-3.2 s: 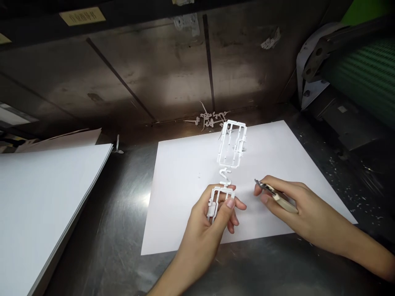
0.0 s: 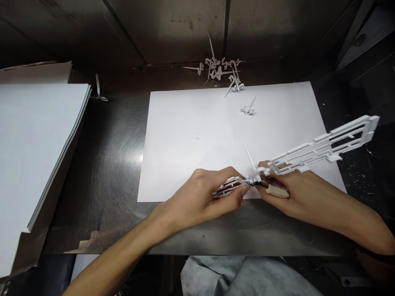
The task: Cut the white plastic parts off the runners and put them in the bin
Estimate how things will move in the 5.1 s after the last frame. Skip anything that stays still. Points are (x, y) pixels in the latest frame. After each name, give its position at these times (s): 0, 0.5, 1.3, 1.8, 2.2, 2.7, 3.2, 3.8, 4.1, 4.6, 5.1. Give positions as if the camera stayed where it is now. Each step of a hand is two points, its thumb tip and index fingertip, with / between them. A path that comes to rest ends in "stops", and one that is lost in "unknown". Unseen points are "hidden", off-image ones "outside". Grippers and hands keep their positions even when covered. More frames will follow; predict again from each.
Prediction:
side cutters with cream handles: (268, 187) (269, 185) (265, 178) (277, 159) (247, 158) (250, 152) (330, 114) (291, 132) (288, 133) (300, 127) (310, 149)
white plastic frame part: (228, 187) (227, 184) (226, 175) (218, 163) (188, 149) (187, 154) (198, 156) (223, 182) (225, 184) (225, 184) (227, 188)
white plastic frame part: (324, 147) (320, 138) (237, 123) (237, 123) (237, 123) (237, 123) (288, 177) (257, 177) (260, 189) (260, 182) (239, 180)
white S-shaped plastic runner: (257, 172) (255, 170) (241, 138) (241, 138) (251, 136) (265, 133) (283, 129) (275, 135) (270, 145) (269, 139) (251, 149)
left hand: (247, 192)/(245, 201) (246, 189)/(245, 198) (247, 182)/(241, 192) (239, 163)/(241, 156) (205, 133)/(197, 128) (147, 113)/(207, 124) (220, 144)/(223, 140) (231, 158)/(256, 170) (257, 185)/(267, 178) (238, 164)/(256, 173) (238, 162)/(255, 171)
right hand: (259, 187)/(263, 191) (267, 182)/(269, 192) (260, 180)/(282, 189) (261, 163)/(265, 169) (244, 161)/(243, 153) (247, 157)/(248, 158) (295, 130)/(292, 136) (267, 143)/(278, 150) (265, 146)/(275, 154) (274, 136)/(280, 147) (280, 142)/(290, 156)

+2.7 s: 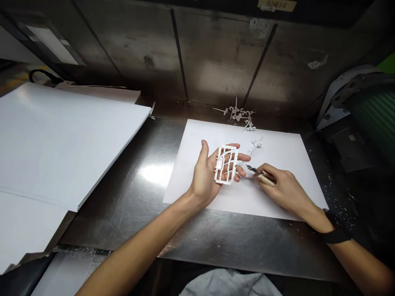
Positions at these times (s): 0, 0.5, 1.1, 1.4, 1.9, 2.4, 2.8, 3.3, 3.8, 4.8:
side cutters with cream handles: (260, 174) (314, 154) (291, 163) (290, 162) (298, 160) (305, 174) (302, 177) (298, 161) (281, 180) (279, 188)
white plastic frame part: (226, 164) (227, 169) (249, 188) (250, 189) (247, 191) (245, 198) (246, 199) (246, 183) (238, 177) (241, 181)
white plastic frame part: (252, 150) (291, 194) (268, 193) (273, 198) (271, 196) (255, 192) (255, 192) (257, 184) (250, 179) (249, 179)
white S-shaped plastic runner: (276, 160) (287, 159) (280, 163) (277, 169) (276, 165) (262, 170) (264, 173) (262, 158) (250, 153) (265, 173)
left hand: (211, 135)/(240, 148) (246, 162)/(245, 160) (256, 171)/(271, 183) (274, 190)/(278, 190) (258, 178)/(269, 186) (255, 179)/(266, 188) (252, 178)/(269, 190) (271, 186)/(261, 182) (262, 177)/(253, 169) (259, 183)/(259, 182)
right hand: (259, 178)/(259, 179) (294, 161)/(292, 166) (275, 168)/(282, 175) (275, 169)/(281, 177) (281, 163)/(284, 172) (285, 168)/(292, 178) (282, 171)/(290, 177) (281, 164)/(280, 164) (268, 184)/(276, 186) (275, 193)/(278, 189)

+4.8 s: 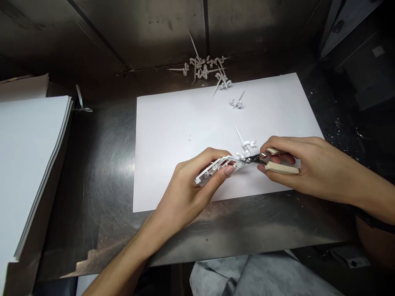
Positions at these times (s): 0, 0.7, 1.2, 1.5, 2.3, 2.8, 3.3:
side cutters with cream handles: (269, 162) (272, 165) (273, 169) (272, 170) (268, 171) (264, 158) (283, 138)
white plastic frame part: (211, 172) (213, 180) (216, 179) (215, 182) (215, 179) (222, 180) (223, 177)
white plastic frame part: (222, 166) (227, 180) (231, 176) (231, 182) (229, 179) (231, 183) (239, 174)
white S-shaped plastic runner: (247, 147) (249, 150) (251, 152) (251, 154) (247, 115) stops
left hand: (235, 169)/(236, 165) (216, 145)/(239, 170) (246, 181)/(245, 187) (247, 181)/(245, 191) (244, 176)/(241, 188) (251, 173)/(244, 179) (220, 150)/(247, 158)
right hand: (263, 169)/(268, 163) (264, 173)/(275, 176) (264, 178)/(281, 183) unknown

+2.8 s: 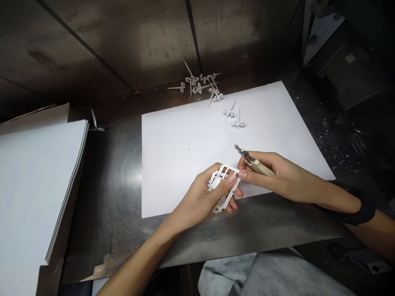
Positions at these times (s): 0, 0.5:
side cutters with cream handles: (252, 162) (267, 144)
white plastic frame part: (226, 187) (232, 178)
left hand: (241, 176)/(238, 182) (214, 157)/(239, 163)
right hand: (235, 178)/(242, 182) (246, 167)/(256, 172)

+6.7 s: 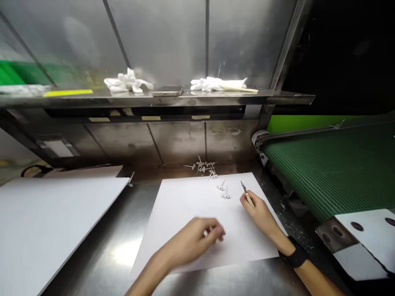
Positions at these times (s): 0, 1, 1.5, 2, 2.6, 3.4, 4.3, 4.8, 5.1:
side cutters with cream handles: (247, 195) hidden hidden (231, 201) (246, 197) (247, 198) (251, 201) (255, 199) (241, 210)
white plastic frame part: hidden outside outside (306, 189) (226, 245) (227, 252) (195, 226) (209, 226) (211, 234)
white plastic frame part with runner: hidden outside outside (318, 157) (231, 196) (232, 198) (205, 185) (220, 181) (216, 186)
left hand: (229, 242)/(225, 252) outside outside/(380, 138) unknown

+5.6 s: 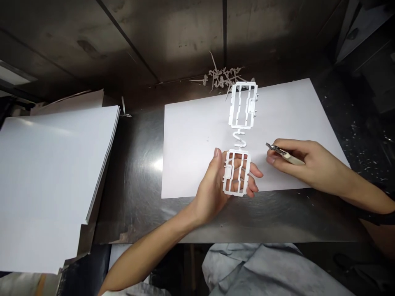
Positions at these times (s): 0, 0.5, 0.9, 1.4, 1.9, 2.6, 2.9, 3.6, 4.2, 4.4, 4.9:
side cutters with cream handles: (284, 154) (276, 164) (276, 167) (272, 169) (273, 171) (272, 174) (273, 179) (277, 182) (272, 175) (270, 175) (272, 164)
white plastic frame part: (236, 173) (235, 169) (233, 166) (230, 168) (229, 167) (232, 171) (235, 175) (238, 176) (236, 172) (235, 170) (233, 169)
white plastic frame part with runner: (243, 105) (286, 96) (302, 97) (295, 116) (284, 114) (285, 128) (286, 133) (318, 137) (303, 131) (298, 129) (234, 127)
left hand: (224, 143)/(258, 173) (254, 167)/(258, 180) (247, 166)/(252, 177) (249, 167)/(249, 184) (248, 168)/(247, 180) (253, 171)/(251, 188) (256, 176)/(251, 194) (254, 181)/(252, 196) (253, 175)/(249, 188) (252, 176)/(249, 187) (253, 172)/(250, 182)
right hand: (263, 160)/(274, 166) (269, 171)/(273, 173) (268, 173)/(270, 175) (265, 174)/(263, 175) (261, 178)/(267, 183) (261, 183)/(266, 188) (260, 189)/(287, 196) (264, 187)/(277, 192) (272, 176)/(287, 183) (266, 175)/(284, 182) (255, 170)/(275, 180)

